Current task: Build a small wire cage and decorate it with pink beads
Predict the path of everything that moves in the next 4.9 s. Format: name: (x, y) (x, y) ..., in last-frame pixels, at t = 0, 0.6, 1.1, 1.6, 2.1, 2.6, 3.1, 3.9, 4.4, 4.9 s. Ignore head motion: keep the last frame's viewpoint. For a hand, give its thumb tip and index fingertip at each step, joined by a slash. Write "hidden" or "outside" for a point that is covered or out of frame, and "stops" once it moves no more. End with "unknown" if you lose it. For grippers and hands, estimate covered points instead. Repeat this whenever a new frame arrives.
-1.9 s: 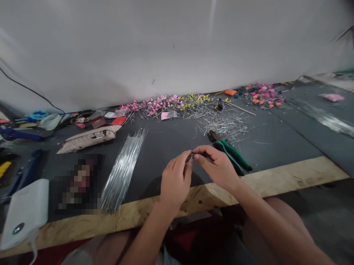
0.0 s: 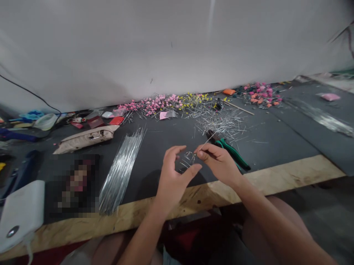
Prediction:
small silver wire cage piece: (188, 161) (186, 159) (186, 162) (191, 176) (195, 168) (190, 163) (188, 159) (192, 180) (191, 163) (194, 159)
left hand: (197, 164)/(187, 149) (189, 163)/(192, 152) (192, 164)/(193, 157) (196, 166)/(197, 167) (196, 163)/(197, 166) (192, 165)/(193, 153) (187, 162)/(189, 156) (198, 168)/(197, 177) (198, 163)/(193, 157) (194, 164)/(195, 154)
right hand: (198, 153)/(195, 155) (194, 157)/(189, 154) (197, 160)/(191, 157) (200, 161)/(199, 164) (201, 163)/(199, 165) (199, 156)/(197, 157) (194, 161)/(192, 158) (201, 169)/(197, 171) (202, 157)/(198, 157) (200, 153)/(195, 153)

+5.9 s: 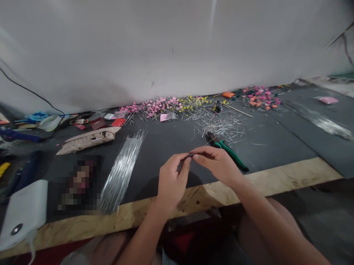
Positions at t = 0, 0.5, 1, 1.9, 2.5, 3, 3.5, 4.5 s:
left hand: (188, 161)/(192, 156) (190, 159)/(190, 159) (186, 161)/(187, 150) (188, 159)/(190, 160) (191, 161)/(188, 150) (187, 157)/(189, 156) (188, 157)/(190, 161) (186, 157)/(187, 155)

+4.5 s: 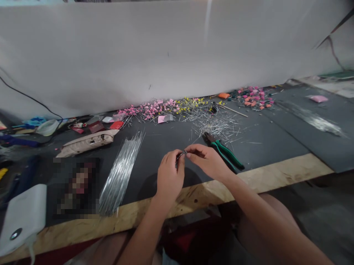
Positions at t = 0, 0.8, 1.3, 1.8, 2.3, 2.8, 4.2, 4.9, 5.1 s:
small silver wire cage piece: (180, 157) (182, 159) (181, 159) (183, 166) (182, 159) (183, 160) (185, 169) (186, 164) (185, 158)
left hand: (183, 157)/(184, 155) (183, 163)/(184, 150) (181, 159)/(185, 152) (186, 159)/(188, 164) (190, 162)/(184, 151) (184, 161)/(188, 154) (187, 160)/(189, 161) (186, 157)/(184, 153) (197, 168)/(181, 146)
right hand: (188, 155)/(184, 153) (188, 154)/(186, 155) (188, 154)/(185, 155) (189, 156)/(187, 155) (189, 153)/(187, 154) (189, 155)/(186, 155) (191, 157)/(189, 158) (190, 154)/(187, 155) (191, 151)/(187, 152)

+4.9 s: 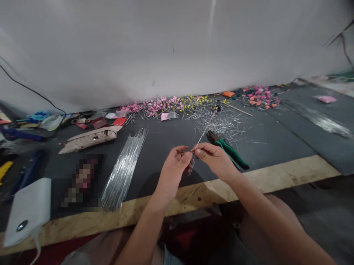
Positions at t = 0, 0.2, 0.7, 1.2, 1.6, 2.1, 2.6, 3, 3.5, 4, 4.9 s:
small silver wire cage piece: (191, 162) (190, 156) (187, 157) (184, 157) (193, 168) (189, 170) (191, 158) (189, 158) (188, 158) (193, 160) (193, 174)
left hand: (192, 155)/(189, 151) (202, 166)/(185, 144) (189, 157)/(192, 151) (189, 156)/(190, 151) (196, 159)/(192, 150) (195, 160)/(193, 153) (195, 161)/(191, 153) (191, 158)/(191, 153) (190, 160)/(193, 153) (192, 160)/(196, 161) (194, 170)/(197, 172)
right hand: (196, 152)/(191, 152) (196, 149)/(191, 149) (194, 150)/(190, 150) (194, 153)/(191, 151) (199, 153)/(196, 156) (199, 155)/(199, 161) (199, 149)/(197, 152) (197, 152)/(195, 152) (197, 153)/(195, 152) (200, 158)/(196, 155) (201, 168)/(199, 168)

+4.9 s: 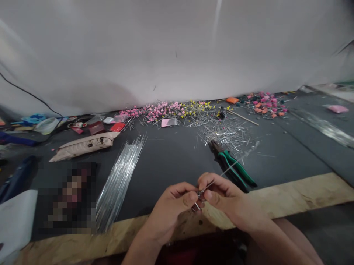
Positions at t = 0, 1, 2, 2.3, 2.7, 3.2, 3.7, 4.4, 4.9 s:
small silver wire cage piece: (197, 200) (197, 183) (189, 186) (194, 197) (185, 185) (190, 179) (187, 182) (187, 182) (191, 182)
left hand: (198, 195)/(201, 197) (193, 188)/(197, 177) (196, 184)/(198, 189) (200, 189)/(199, 199) (196, 185)/(195, 190) (191, 180)/(193, 173) (191, 183)/(193, 182) (194, 182)/(194, 181) (191, 185)/(193, 173)
right hand: (206, 194)/(203, 193) (203, 177)/(201, 179) (202, 186)/(196, 184) (204, 190)/(199, 192) (200, 182)/(197, 185) (197, 175)/(195, 178) (197, 180)/(192, 179) (198, 176)/(193, 175) (198, 177)/(195, 176)

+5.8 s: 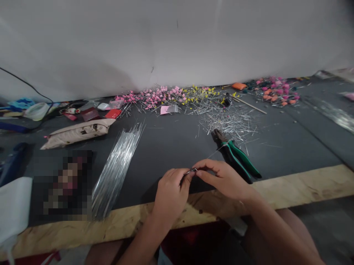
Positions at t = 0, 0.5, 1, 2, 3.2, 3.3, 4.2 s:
small silver wire cage piece: (189, 174) (190, 193) (185, 176) (193, 162) (185, 176) (184, 176) (187, 165)
left hand: (191, 173)/(193, 174) (199, 181)/(199, 193) (196, 174)/(196, 178) (192, 168)/(195, 159) (186, 166)/(188, 171) (186, 166)/(187, 171) (186, 167)/(188, 161)
right hand: (199, 172)/(192, 171) (202, 179)/(198, 184) (200, 169)/(197, 172) (199, 160)/(194, 160) (192, 163)/(188, 166) (192, 163)/(188, 166) (193, 159)/(190, 161)

